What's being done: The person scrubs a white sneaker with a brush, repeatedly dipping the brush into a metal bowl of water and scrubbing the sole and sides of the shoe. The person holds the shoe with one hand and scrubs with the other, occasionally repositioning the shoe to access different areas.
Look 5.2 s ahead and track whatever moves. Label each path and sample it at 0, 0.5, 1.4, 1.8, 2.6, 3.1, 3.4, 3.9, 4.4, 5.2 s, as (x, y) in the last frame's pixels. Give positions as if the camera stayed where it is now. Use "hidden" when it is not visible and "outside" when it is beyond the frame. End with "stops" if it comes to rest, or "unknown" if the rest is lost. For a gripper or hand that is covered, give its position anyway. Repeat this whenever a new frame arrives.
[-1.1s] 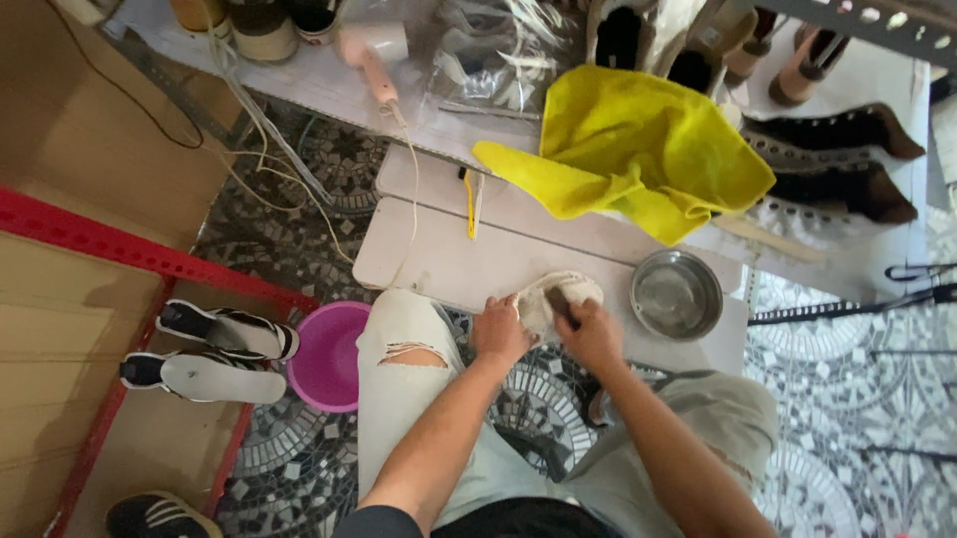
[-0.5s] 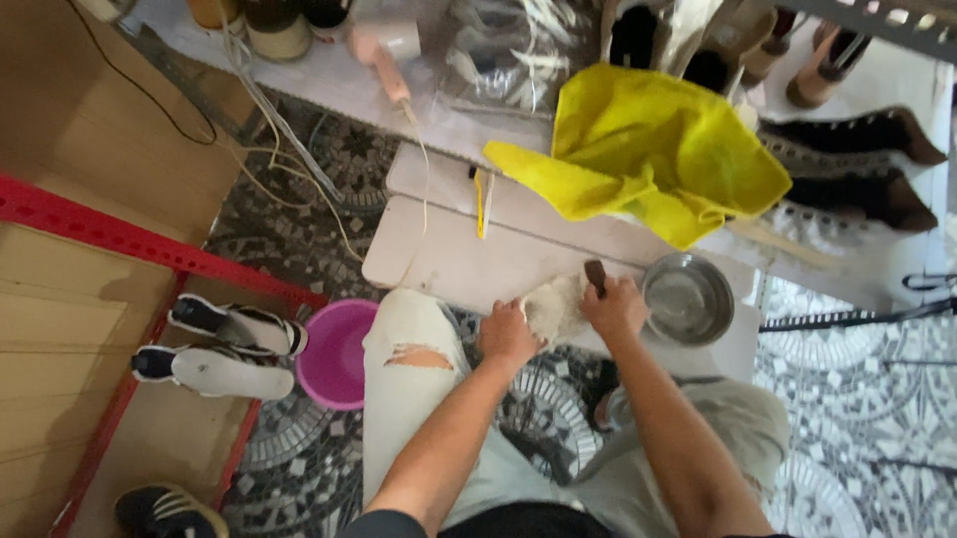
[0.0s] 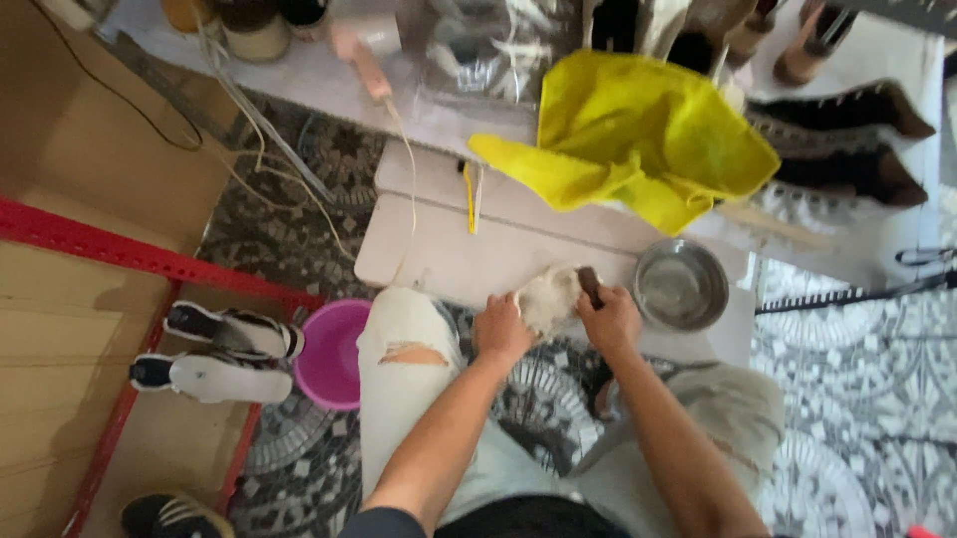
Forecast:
dark brown scrubbing brush: (591, 287) (591, 291) (563, 298) (587, 271) (587, 292) (594, 285) (566, 285) (588, 293) (602, 293) (587, 294)

